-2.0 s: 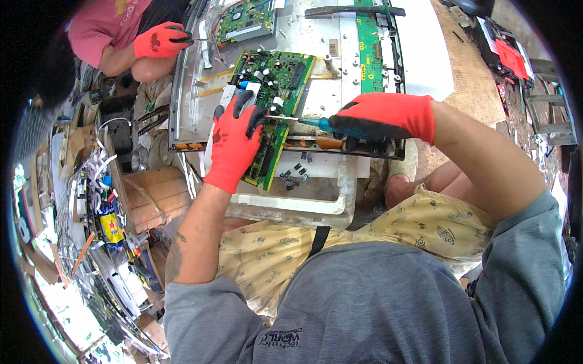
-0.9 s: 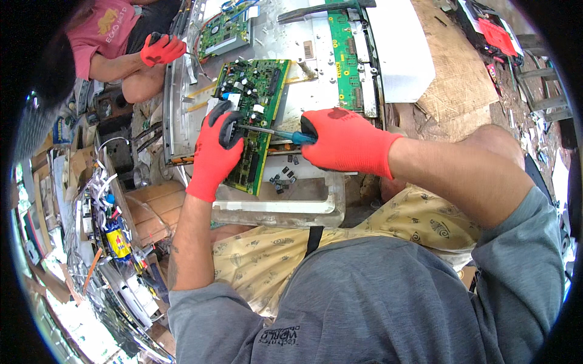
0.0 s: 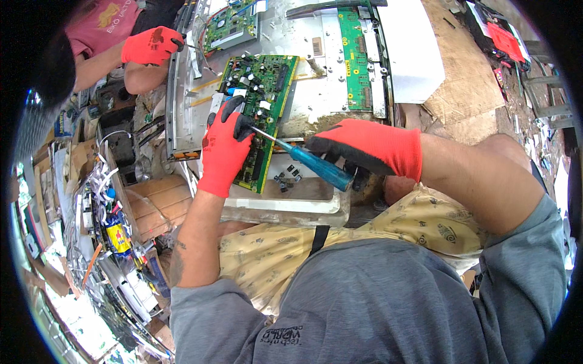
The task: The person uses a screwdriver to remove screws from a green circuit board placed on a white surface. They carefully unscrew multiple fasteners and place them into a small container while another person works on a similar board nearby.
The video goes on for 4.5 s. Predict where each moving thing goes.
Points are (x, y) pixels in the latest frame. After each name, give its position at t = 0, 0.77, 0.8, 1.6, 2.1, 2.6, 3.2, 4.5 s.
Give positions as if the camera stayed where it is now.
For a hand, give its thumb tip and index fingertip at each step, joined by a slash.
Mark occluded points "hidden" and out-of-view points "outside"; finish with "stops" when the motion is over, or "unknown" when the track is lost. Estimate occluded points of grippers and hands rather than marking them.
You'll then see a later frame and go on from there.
teal-handled screwdriver: (299, 154) (301, 138) (299, 138) (296, 145) (299, 142) (299, 143) (305, 147) (319, 141)
left hand: (248, 134)/(246, 121) (246, 133)/(246, 117) (246, 134)/(246, 116) (242, 133)/(245, 117) (242, 135)/(245, 118) (237, 131)/(244, 108) (242, 130)/(242, 121) (255, 117)/(254, 106)
right hand: (318, 157)/(320, 162) (309, 151)/(314, 146) (309, 151)/(314, 147) (306, 156)/(313, 149) (308, 146)/(316, 149) (306, 153)/(313, 159) (322, 156)/(331, 152) (330, 144)/(334, 140)

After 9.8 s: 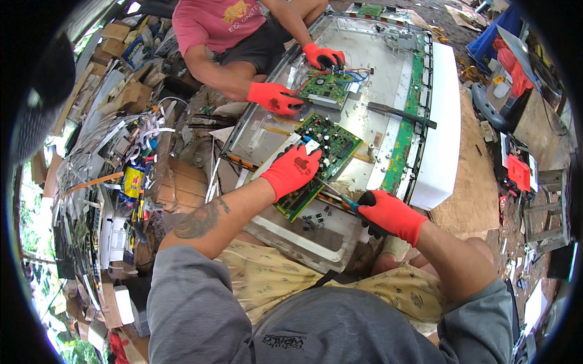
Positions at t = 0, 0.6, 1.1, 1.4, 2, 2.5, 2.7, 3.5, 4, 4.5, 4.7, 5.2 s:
teal-handled screwdriver: (350, 203) (394, 164) (385, 170) (385, 173) (374, 176) (346, 208) (339, 207) (335, 201) (342, 195) (333, 199) (335, 200) (340, 200)
left hand: (305, 169)/(308, 164) (305, 170)/(307, 164) (305, 173)/(311, 166) (272, 179)/(272, 165) (145, 165)/(144, 160) (261, 191)/(245, 152) (294, 187)/(287, 147) (297, 179)/(290, 147) (298, 180)/(293, 148) (299, 181)/(297, 151) (297, 180)/(306, 160) (301, 181)/(306, 166)
right hand: (358, 209)/(363, 215) (404, 171)/(410, 167) (396, 177)/(402, 172) (398, 182)/(404, 175) (388, 185)/(391, 175) (355, 220)/(356, 212) (347, 223)/(345, 211) (342, 213)/(341, 207) (350, 196)/(342, 202) (340, 215)/(343, 208) (339, 212)/(347, 201) (348, 212)/(352, 206)

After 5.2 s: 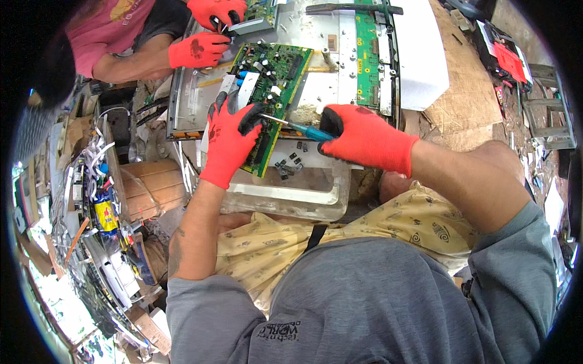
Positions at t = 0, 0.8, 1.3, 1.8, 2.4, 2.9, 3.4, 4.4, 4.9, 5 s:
teal-handled screwdriver: (308, 131) (301, 136) (303, 132) (305, 131) (303, 132) (302, 136) (304, 137) (306, 131) (317, 129) (325, 128)
left hand: (256, 125)/(255, 105) (255, 126)/(254, 106) (258, 125)/(254, 108) (257, 123)/(257, 110) (253, 124)/(254, 111) (253, 126)/(254, 109) (250, 125)/(253, 106) (244, 119)/(246, 113) stops
right hand: (323, 142)/(327, 132) (315, 147)/(321, 152) (315, 145)/(319, 144) (314, 140)/(321, 143) (310, 141)/(320, 145) (310, 141)/(317, 152) (308, 146)/(315, 154) (317, 142)/(318, 122) (342, 146)/(336, 124) (350, 145)/(343, 123)

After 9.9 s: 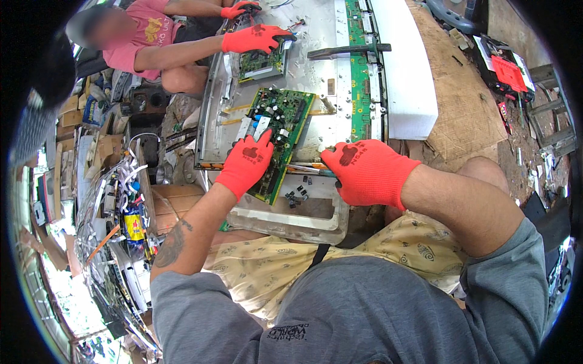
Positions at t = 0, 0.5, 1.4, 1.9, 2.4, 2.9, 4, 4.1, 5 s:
teal-handled screwdriver: (325, 168) (325, 169) (326, 169) (327, 169) (335, 173) (337, 175) (303, 179) (304, 180) (297, 178)
left hand: (260, 156)/(263, 148) (259, 157)/(265, 147) (260, 154)/(264, 146) (260, 156)/(265, 147) (232, 169)/(227, 156) (143, 204)/(142, 203) (269, 167)/(246, 135) stops
right hand: (346, 185)/(339, 167) (346, 185)/(339, 166) (348, 185)/(340, 168) (348, 185)/(341, 168) (352, 181)/(348, 160) (351, 185)/(350, 163) (320, 195)/(311, 175) (318, 194)/(310, 174) (306, 186)/(303, 189)

